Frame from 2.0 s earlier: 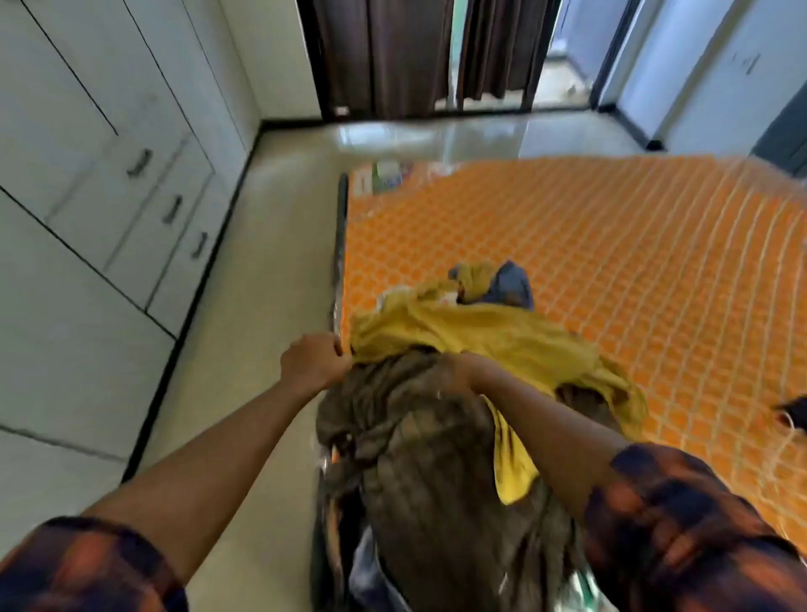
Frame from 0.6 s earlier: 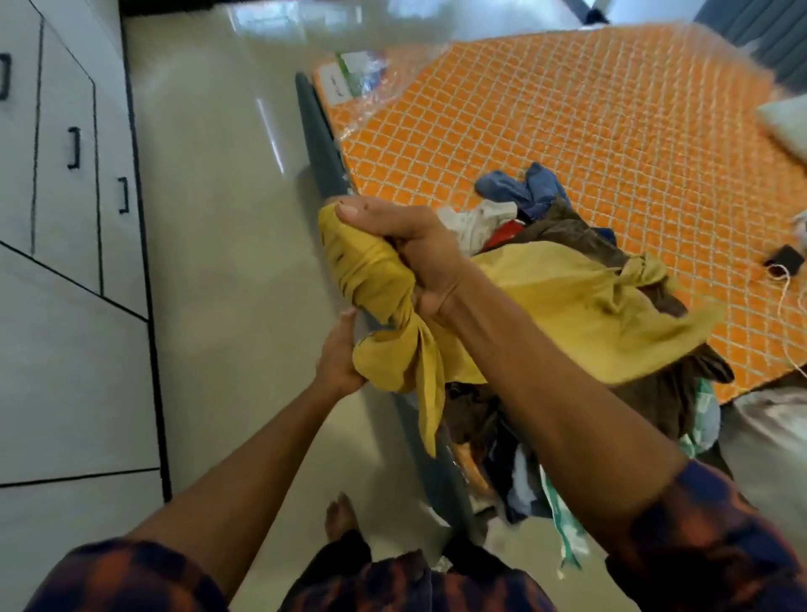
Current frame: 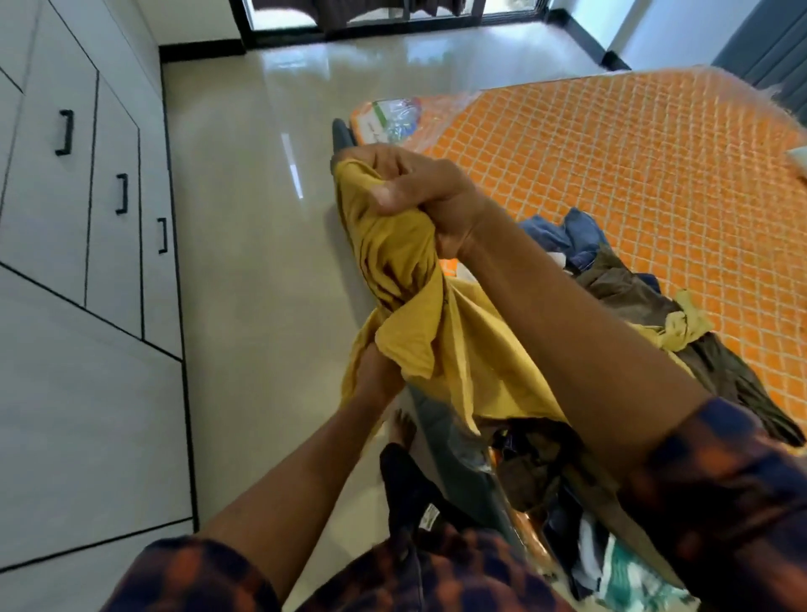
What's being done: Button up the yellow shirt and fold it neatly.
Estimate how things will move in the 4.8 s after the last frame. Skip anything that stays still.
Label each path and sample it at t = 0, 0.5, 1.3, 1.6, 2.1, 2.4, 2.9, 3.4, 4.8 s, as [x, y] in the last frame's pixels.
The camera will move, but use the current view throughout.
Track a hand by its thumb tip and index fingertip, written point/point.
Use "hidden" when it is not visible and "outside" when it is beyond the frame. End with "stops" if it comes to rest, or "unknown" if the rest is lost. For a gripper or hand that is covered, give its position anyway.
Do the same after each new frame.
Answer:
yellow button-up shirt: [473, 347] [447, 225] [289, 119] [235, 86] [130, 10] outside outside [227, 42] [227, 15]
left hand: [408, 354]/[401, 333] [293, 151]/[308, 152] outside outside outside outside outside/[225, 16] outside [232, 50]/[237, 65]
right hand: [340, 201]/[358, 194] [433, 147]/[430, 114] [300, 97]/[304, 106] [234, 19]/[230, 2] outside outside outside outside outside

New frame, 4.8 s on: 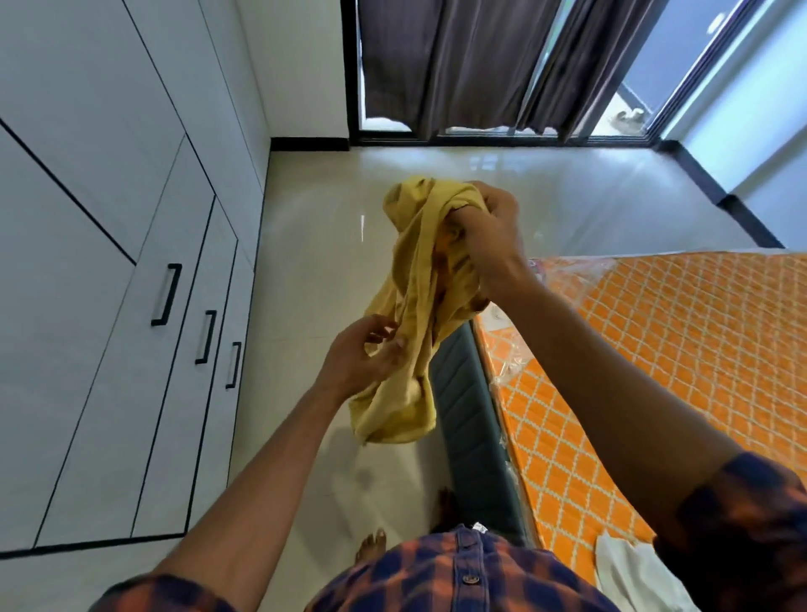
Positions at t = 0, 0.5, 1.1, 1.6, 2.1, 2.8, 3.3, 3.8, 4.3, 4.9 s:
yellow button-up shirt: [416, 309] [404, 327] [362, 353] [370, 355] [443, 368] [739, 328] [614, 366] [634, 333] [573, 366] [592, 360]
left hand: [407, 339]/[398, 328] [326, 240]/[330, 254] [284, 289]/[285, 287] [286, 283]/[279, 283] [471, 268]/[469, 286] outside/[805, 228] [648, 357]/[638, 361] [660, 283]/[655, 286] [571, 352]/[570, 349] [592, 351]/[592, 354]
right hand: [450, 208]/[443, 215] [499, 275]/[511, 278] [504, 272]/[508, 270] [511, 319]/[504, 322] [617, 316]/[608, 317] outside [642, 369]/[638, 371] [710, 385]/[708, 387] [583, 370]/[582, 366] [672, 368]/[658, 371]

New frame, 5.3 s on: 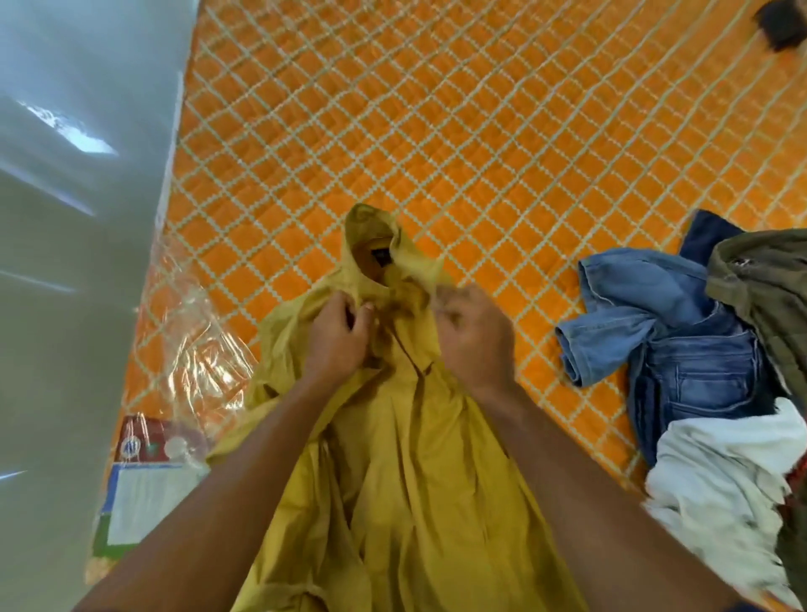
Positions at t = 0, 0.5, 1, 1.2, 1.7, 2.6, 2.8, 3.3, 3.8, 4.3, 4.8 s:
yellow button-up shirt: [391, 429] [381, 434] [370, 364] [355, 363] [347, 384] [306, 405] [308, 411] [330, 427] [342, 474] [387, 473] [365, 436]
left hand: [367, 303]/[356, 319] [371, 327]/[360, 322] [331, 219]/[319, 208] [281, 363]/[245, 348] [202, 535]/[191, 524] outside outside/[301, 555] [366, 585]/[372, 575] [445, 569]/[424, 513] [464, 370]/[417, 345] [478, 405]/[438, 348]
right hand: [436, 301]/[433, 294] [398, 308]/[408, 338] [416, 204]/[424, 200] [427, 366]/[438, 346] [509, 488]/[501, 467] outside/[335, 576] [419, 558]/[434, 512] outside/[508, 562] [490, 504]/[514, 486] [646, 423]/[651, 427] [744, 522]/[726, 502]

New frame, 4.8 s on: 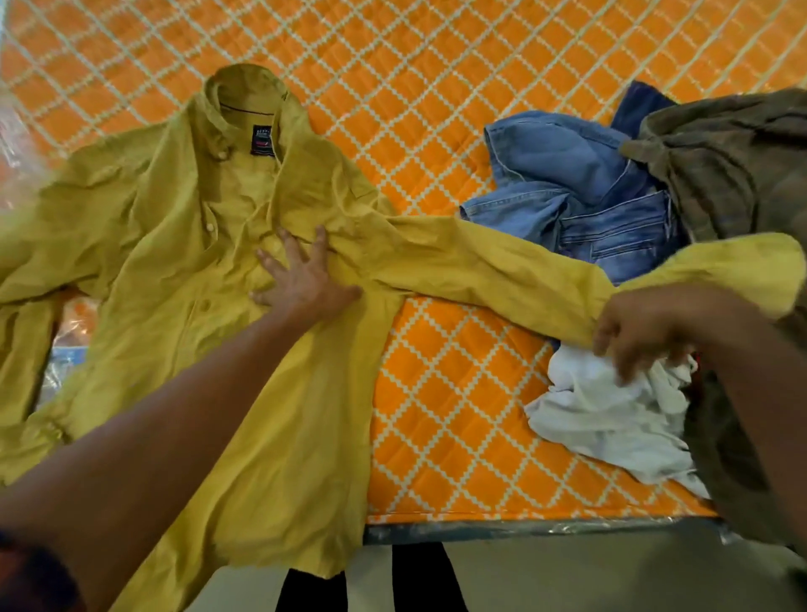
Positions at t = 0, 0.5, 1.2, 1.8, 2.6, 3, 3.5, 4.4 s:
yellow button-up shirt: [227, 315] [236, 317] [269, 313] [243, 317] [233, 367] [264, 359] [268, 335] [221, 330]
left hand: [365, 288]/[320, 227] [361, 277]/[342, 197] [207, 275]/[189, 256] [164, 366]/[166, 301] [215, 464]/[217, 416] [214, 417]/[208, 404] [81, 484]/[83, 502] [75, 470]/[81, 483]
right hand: [626, 382]/[612, 367] [387, 197]/[398, 202] [244, 248]/[250, 222] [275, 221]/[256, 188] [359, 514]/[376, 501] [362, 459]/[367, 473] [138, 277]/[124, 235] [93, 243]/[97, 236]

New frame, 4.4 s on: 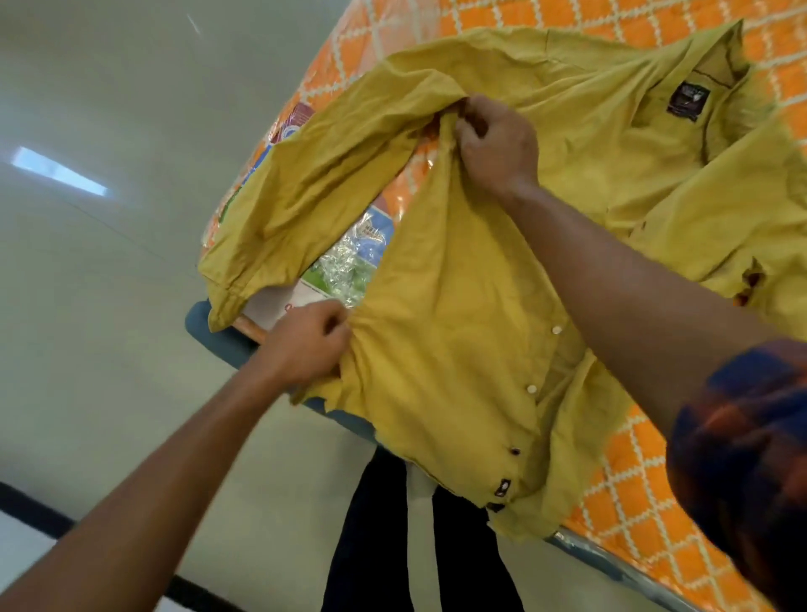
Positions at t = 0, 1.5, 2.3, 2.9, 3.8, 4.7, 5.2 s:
yellow button-up shirt: [542, 278] [551, 295] [571, 291] [605, 295] [549, 278] [537, 269] [568, 279]
left hand: [346, 326]/[345, 339] [262, 406]/[266, 420] [558, 378]/[543, 342] [656, 293]/[645, 286] [629, 286]/[668, 250] [610, 308]/[598, 257] [543, 468]/[557, 448]
right hand: [462, 126]/[456, 118] [485, 485]/[479, 460] [652, 417]/[660, 393] [658, 327]/[642, 324] [718, 120]/[720, 117] [697, 78]/[697, 77] [581, 468]/[594, 458]

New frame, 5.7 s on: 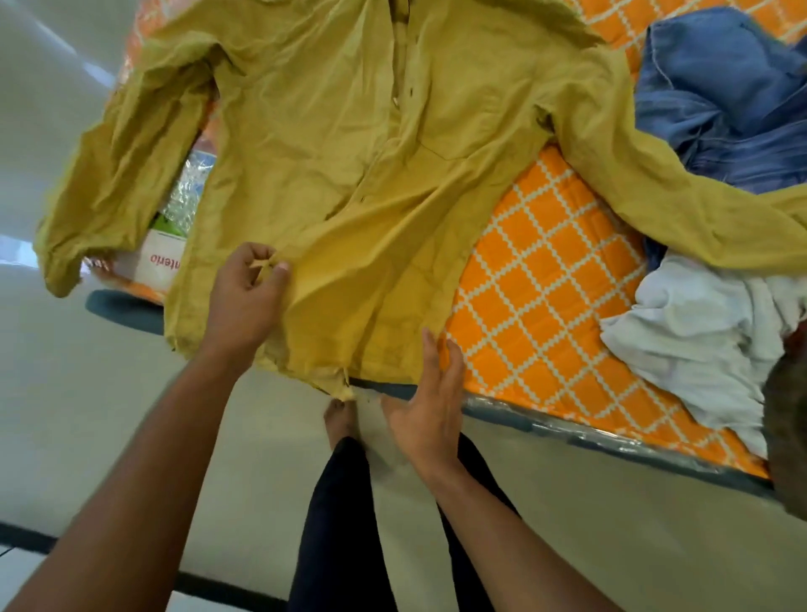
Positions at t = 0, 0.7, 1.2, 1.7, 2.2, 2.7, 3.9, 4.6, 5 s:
yellow button-up shirt: [366, 170] [341, 209] [343, 217] [382, 228] [388, 236] [388, 234] [397, 248] [393, 246] [391, 247]
left hand: [283, 257]/[280, 255] [280, 300]/[274, 281] [283, 310]/[290, 298] [343, 383]/[359, 382] [354, 409]/[374, 411] [338, 387]/[352, 373] [394, 385]/[394, 389] [378, 372]/[380, 367] [386, 366]/[388, 363]
right hand: [379, 392]/[426, 331] [398, 373]/[422, 353] [459, 365]/[458, 373] [504, 463]/[495, 449] [392, 378]/[406, 400] [469, 393]/[466, 398] [413, 397]/[416, 419] [382, 380]/[376, 386] [388, 374]/[390, 369]

